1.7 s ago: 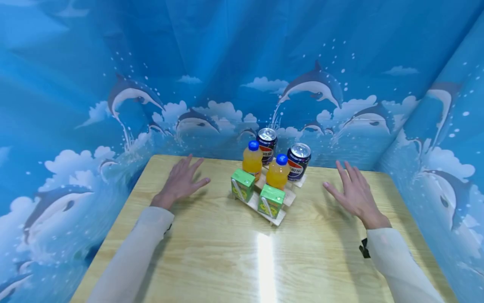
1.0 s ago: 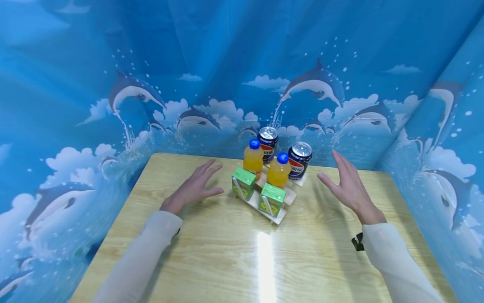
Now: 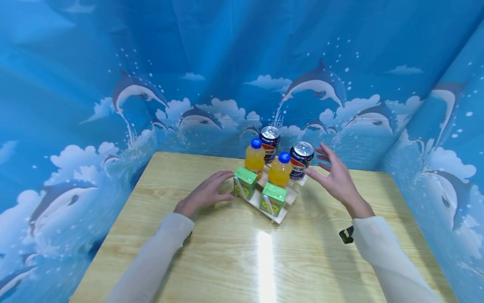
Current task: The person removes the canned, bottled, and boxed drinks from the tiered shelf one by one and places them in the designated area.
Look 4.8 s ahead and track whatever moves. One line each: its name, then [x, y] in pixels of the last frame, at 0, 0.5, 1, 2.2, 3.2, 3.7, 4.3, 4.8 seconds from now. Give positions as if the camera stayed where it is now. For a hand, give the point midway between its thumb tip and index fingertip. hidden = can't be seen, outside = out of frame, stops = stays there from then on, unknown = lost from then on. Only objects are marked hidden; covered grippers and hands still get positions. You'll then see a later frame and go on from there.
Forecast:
dark blue Pepsi can: [300, 160] [300, 160] [300, 160] [304, 158] [332, 166] [335, 174] [334, 180] [332, 182]
right hand: [312, 155] [305, 153] [302, 155] [305, 152] [336, 159] [338, 168] [337, 174] [336, 175]

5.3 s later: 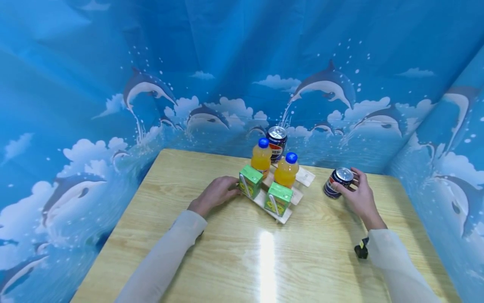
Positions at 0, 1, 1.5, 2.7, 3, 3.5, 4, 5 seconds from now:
dark blue Pepsi can: [276, 144] [276, 144] [276, 144] [276, 144] [276, 144] [276, 144] [276, 144] [298, 139]
right hand: [343, 174] [333, 151] [316, 143] [285, 136] [280, 136] [277, 136] [276, 138] [300, 133]

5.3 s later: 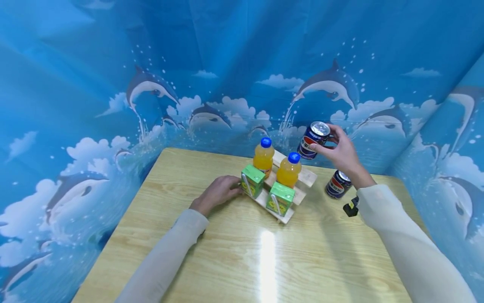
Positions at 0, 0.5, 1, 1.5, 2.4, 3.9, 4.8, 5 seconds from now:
dark blue Pepsi can: [314, 141] [335, 146] [353, 151] [373, 159] [385, 182] [371, 190] stops
right hand: [317, 133] [340, 138] [359, 144] [379, 153] [394, 177] [377, 187] [387, 174] [385, 170]

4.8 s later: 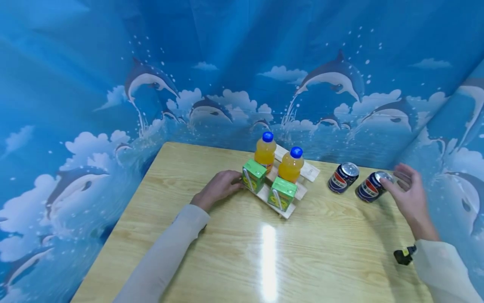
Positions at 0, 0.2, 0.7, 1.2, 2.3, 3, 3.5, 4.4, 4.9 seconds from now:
orange drink bottle with blue cap: [290, 167] [290, 167] [290, 167] [290, 167] [290, 167] [291, 167] [291, 165] [315, 161] [331, 168]
right hand: [391, 170] [390, 166] [371, 160] [343, 158] [302, 157] [291, 160] [292, 159] [320, 151] [336, 159]

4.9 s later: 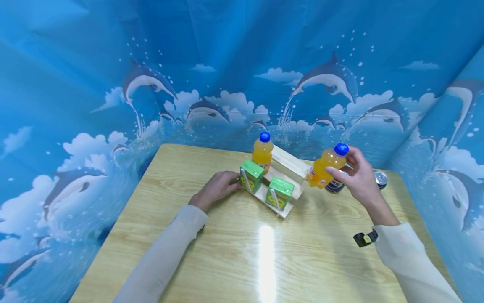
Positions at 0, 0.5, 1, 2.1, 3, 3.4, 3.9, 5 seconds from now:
orange drink bottle with blue cap: [327, 167] [337, 173] [336, 181] [329, 193] stops
right hand: [331, 158] [342, 165] [341, 174] [334, 185] [336, 171] [330, 163] [313, 155] [279, 151]

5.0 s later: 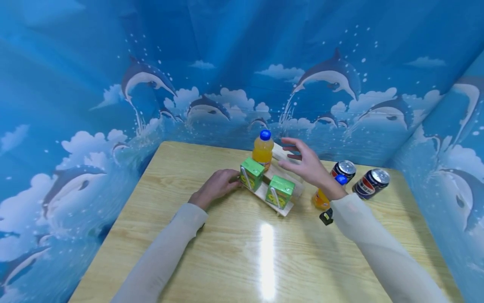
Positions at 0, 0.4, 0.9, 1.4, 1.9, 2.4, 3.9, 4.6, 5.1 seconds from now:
orange drink bottle with blue cap: [262, 150] [262, 150] [262, 150] [263, 150] [267, 148] [290, 142] [379, 164] [374, 183] [367, 192]
right hand: [280, 150] [272, 150] [265, 146] [263, 144] [268, 141] [293, 133] [387, 154] [381, 175] [372, 186]

